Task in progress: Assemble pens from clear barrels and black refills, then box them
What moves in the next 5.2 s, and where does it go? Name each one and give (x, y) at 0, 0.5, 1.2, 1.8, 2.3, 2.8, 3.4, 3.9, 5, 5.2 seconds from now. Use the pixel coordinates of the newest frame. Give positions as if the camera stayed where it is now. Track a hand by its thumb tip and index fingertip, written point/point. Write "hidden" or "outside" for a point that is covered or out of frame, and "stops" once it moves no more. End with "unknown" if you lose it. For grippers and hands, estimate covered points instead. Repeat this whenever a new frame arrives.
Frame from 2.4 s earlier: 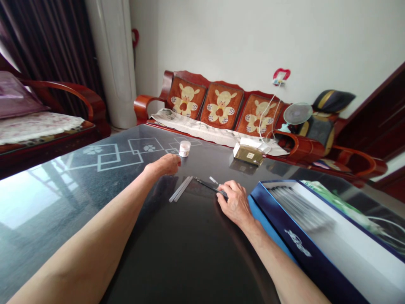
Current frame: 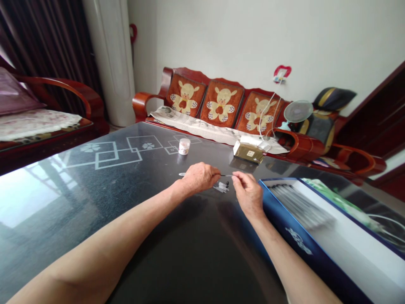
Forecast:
clear pen barrel: (197, 175) (201, 177) hidden hidden hidden hidden hidden hidden (223, 167) (213, 167)
small black pen end plug: hidden (237, 192) (228, 179) (224, 181) (223, 181) (222, 181) hidden hidden hidden hidden
left hand: (219, 175)/(216, 178) (216, 173)/(226, 167) (221, 180)/(221, 185) (219, 184)/(220, 187) (221, 184)/(217, 184) (220, 183)/(216, 186) (221, 184)/(216, 187) (221, 186)/(217, 189) (219, 167)/(213, 175) (218, 164)/(216, 174)
right hand: (236, 176)/(233, 174) (241, 186)/(237, 184) (229, 182)/(229, 178) (227, 184)/(224, 182) (228, 185)/(223, 182) (224, 186)/(224, 181) (228, 181)/(225, 186) (229, 182)/(226, 189) (239, 174)/(234, 180) (223, 180)/(219, 187)

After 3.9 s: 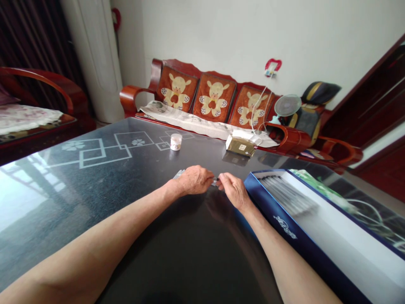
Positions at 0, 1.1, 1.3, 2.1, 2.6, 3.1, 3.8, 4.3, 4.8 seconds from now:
clear pen barrel: hidden (215, 161) (205, 161) (198, 163) (199, 165) (205, 176) (203, 178) (206, 178) (209, 176)
clear pen cap: (213, 183) (213, 183) (213, 183) (213, 183) (223, 188) (221, 175) (217, 176) (216, 176) hidden
left hand: (212, 180)/(209, 183) (210, 161)/(205, 169) (209, 158)/(208, 168) (204, 161)/(205, 167) (206, 163)/(206, 169) (212, 177)/(213, 183) (212, 179)/(209, 187) (213, 177)/(208, 184) (212, 180)/(212, 176)
right hand: (220, 175)/(218, 183) (230, 167)/(225, 174) (215, 173)/(211, 180) (218, 183)/(213, 180) (226, 190)/(220, 189) (225, 171)/(228, 169) (220, 174)/(220, 170) (220, 173)/(220, 174) (216, 180)/(214, 181)

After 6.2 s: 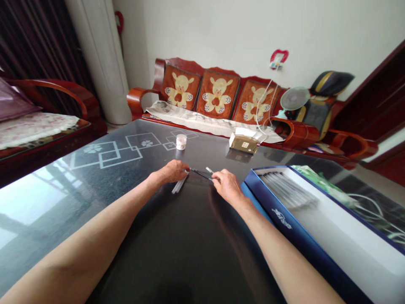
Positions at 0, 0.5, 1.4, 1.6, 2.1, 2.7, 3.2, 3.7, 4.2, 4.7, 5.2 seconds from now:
clear pen barrel: (177, 185) (192, 190) (191, 196) (190, 183) (191, 174) (200, 176) hidden hidden hidden hidden hidden
black pen refill: (202, 175) (202, 175) (214, 182) (218, 178) (214, 178) (208, 180) hidden hidden hidden hidden hidden
small black pen end plug: (222, 175) (222, 175) (222, 175) (222, 175) (222, 175) (222, 175) (222, 175) (222, 175) (226, 172) (211, 169) (208, 173)
left hand: (185, 174)/(189, 172) (192, 181)/(194, 178) (186, 191)/(189, 193) (187, 186)/(190, 187) (188, 180)/(197, 178) (207, 184)/(215, 179) (205, 167)/(210, 157) (202, 168)/(208, 161) (206, 172)/(210, 168) (207, 174)/(210, 170) (206, 175)/(210, 174)
right hand: (214, 180)/(211, 179) (216, 183)/(213, 184) (225, 187)/(222, 189) (227, 180)/(224, 180) (225, 180)/(219, 178) (220, 183)/(213, 174) (234, 179)/(230, 176) (229, 172)/(222, 169) (226, 172)/(225, 171) (215, 172)/(212, 169) (213, 173)/(208, 171)

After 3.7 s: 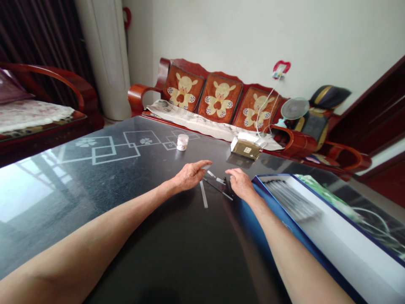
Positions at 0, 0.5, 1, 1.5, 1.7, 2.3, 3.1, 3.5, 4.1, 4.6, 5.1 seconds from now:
clear pen barrel: hidden hidden hidden hidden hidden (193, 174) (195, 176) (195, 175) (194, 174) (195, 172) (201, 162)
small black pen end plug: (225, 179) (230, 176) (215, 173) (212, 176) hidden hidden hidden hidden hidden hidden hidden
left hand: (205, 171)/(211, 164) (209, 175)/(212, 171) (210, 177)/(213, 173) (209, 179)/(212, 178) (209, 180)/(206, 184) (208, 178)/(208, 178) (211, 180)/(211, 179) (212, 179)/(210, 179) (212, 180)/(207, 182) (211, 178)/(210, 176) (201, 157)/(204, 163)
right hand: (232, 176)/(224, 173) (229, 176)/(228, 175) (218, 175)/(215, 172) (216, 177)/(211, 174) (215, 178)/(210, 176) (215, 177)/(212, 177) (218, 175)/(216, 186) (218, 177)/(216, 184) (217, 177)/(217, 187) (215, 177)/(214, 182) (213, 173)/(210, 180)

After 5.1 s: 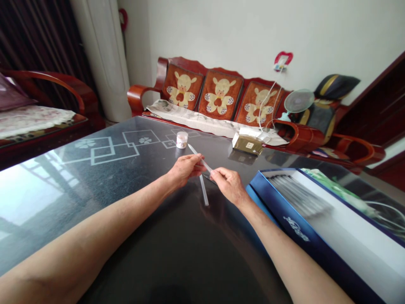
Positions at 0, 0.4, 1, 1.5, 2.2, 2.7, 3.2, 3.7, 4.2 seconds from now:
clear pen barrel: (201, 159) (201, 165) (204, 172) (204, 174) (205, 175) (207, 173) (219, 160) hidden hidden
clear pen cap: hidden (220, 176) (225, 165) (217, 169) (214, 174) (215, 173) hidden hidden hidden
left hand: (201, 153)/(204, 159) (202, 168)/(207, 165) (210, 174)/(214, 173) (211, 178)/(215, 178) (207, 176)/(203, 183) (208, 175)/(203, 175) (206, 164)/(207, 147) (193, 170)/(200, 168) (200, 188)/(208, 194)
right hand: (214, 170)/(210, 176) (223, 177)/(219, 175) (225, 163)/(224, 160) (219, 167)/(220, 166) (216, 172)/(217, 171) (216, 171)/(215, 170) (234, 164)/(232, 164) (294, 201)/(294, 204) (264, 186)/(258, 187)

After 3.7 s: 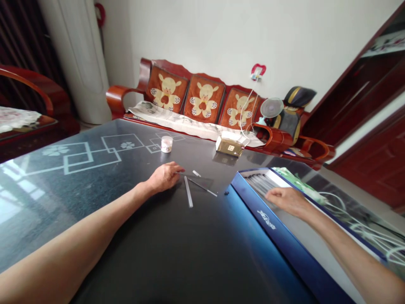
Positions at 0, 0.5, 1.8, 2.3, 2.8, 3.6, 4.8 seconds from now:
clear pen barrel: (188, 192) (187, 194) (168, 174) (169, 175) (174, 179) (172, 182) (179, 183)
black pen refill: (202, 187) (202, 187) (197, 179) (197, 180) (197, 182) hidden hidden
small black pen end plug: (227, 193) (227, 193) hidden hidden hidden (224, 190) (201, 180)
left hand: (178, 174)/(184, 172) (184, 191)/(192, 196) (181, 175)/(185, 173) (182, 175)/(185, 174) (189, 183)/(194, 180) (192, 180)/(190, 179) (195, 183)/(197, 179)
right hand: (266, 196)/(266, 199) (240, 185)/(236, 186) (207, 185)/(205, 186) (206, 185)/(205, 186) (204, 184)/(201, 186) (228, 190)/(225, 192) (202, 181)/(201, 178)

